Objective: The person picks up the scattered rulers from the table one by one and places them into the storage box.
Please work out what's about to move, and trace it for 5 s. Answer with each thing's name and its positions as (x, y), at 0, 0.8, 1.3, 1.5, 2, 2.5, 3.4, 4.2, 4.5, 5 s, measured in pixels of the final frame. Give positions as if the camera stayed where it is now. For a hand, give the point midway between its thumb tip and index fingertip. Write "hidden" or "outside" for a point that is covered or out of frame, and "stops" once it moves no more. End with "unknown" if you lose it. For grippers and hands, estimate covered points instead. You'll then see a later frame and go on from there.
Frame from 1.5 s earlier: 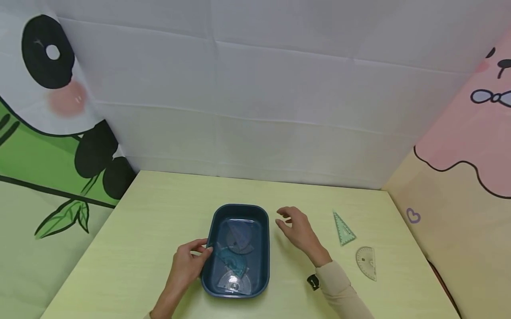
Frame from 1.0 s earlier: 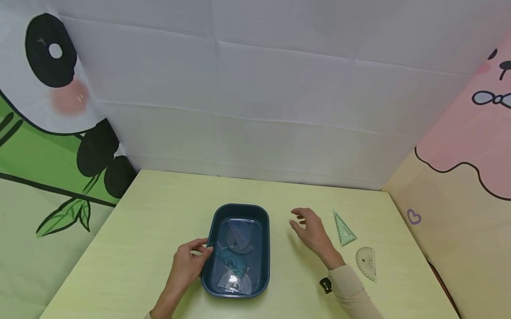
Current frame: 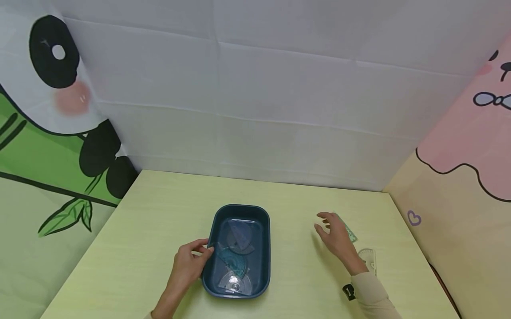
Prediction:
right hand: (309, 219) (324, 222) (333, 226) (336, 228) (338, 231) (340, 233) (339, 231) stops

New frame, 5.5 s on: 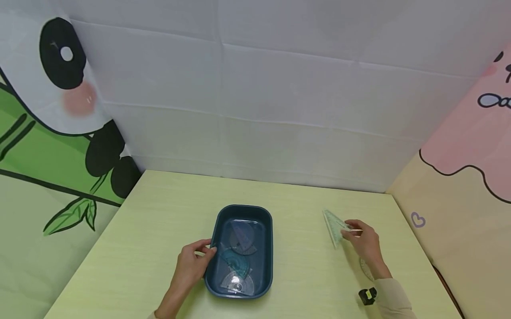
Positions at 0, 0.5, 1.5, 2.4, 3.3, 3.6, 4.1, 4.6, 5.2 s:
green transparent triangle ruler: (335, 229) (330, 227) (321, 222) (310, 221) (293, 224) (287, 226) (276, 228) (266, 233) (258, 243)
right hand: (336, 226) (331, 225) (322, 221) (310, 220) (293, 225) (288, 226) (278, 229) (269, 233) (261, 240)

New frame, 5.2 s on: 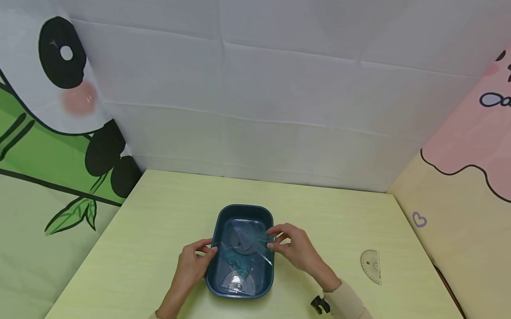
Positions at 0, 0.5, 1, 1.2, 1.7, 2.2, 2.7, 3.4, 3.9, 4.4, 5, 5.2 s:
green transparent triangle ruler: (259, 243) (252, 251) (246, 259) (244, 261) (241, 267) (239, 270) (239, 273) stops
right hand: (262, 240) (253, 245) (247, 254) (245, 257) (243, 262) (242, 265) (242, 268) (240, 267) (240, 265) (235, 258) (241, 249) (245, 247)

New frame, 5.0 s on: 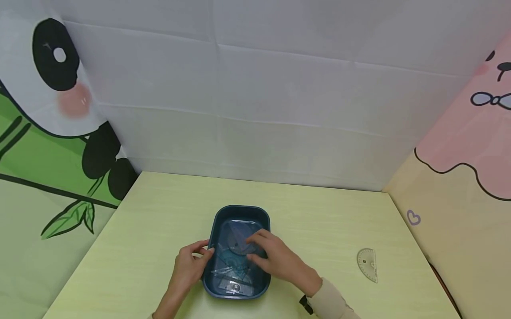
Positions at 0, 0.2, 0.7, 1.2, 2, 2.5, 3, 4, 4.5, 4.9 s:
right hand: (239, 249) (244, 247) (256, 240) (268, 236) (286, 234) (295, 233) (305, 233) (319, 235) (327, 237) (333, 239)

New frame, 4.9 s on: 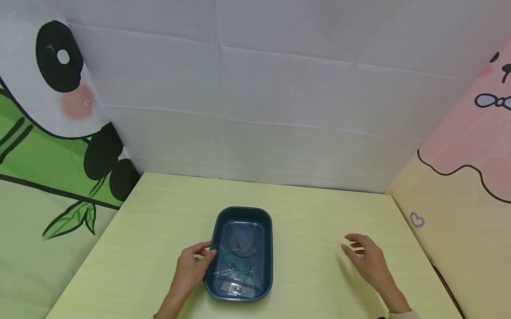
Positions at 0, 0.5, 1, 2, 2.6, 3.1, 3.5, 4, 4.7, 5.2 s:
right hand: (336, 241) (344, 243) (352, 247) (363, 259) (364, 262) (364, 260) (364, 261) (366, 259) (368, 255) (364, 260)

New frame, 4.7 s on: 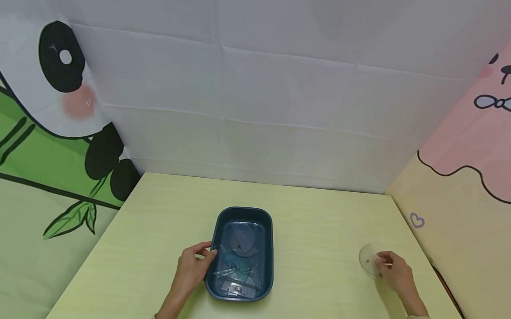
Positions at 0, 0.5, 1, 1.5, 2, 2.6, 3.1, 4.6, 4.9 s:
clear semicircular protractor: (369, 261) (365, 266) (359, 259) (350, 253) (342, 247) (335, 243) (325, 239) (289, 232) (281, 231)
right hand: (368, 257) (364, 261) (358, 256) (349, 251) (340, 245) (333, 240) (323, 236) (288, 229) (280, 229)

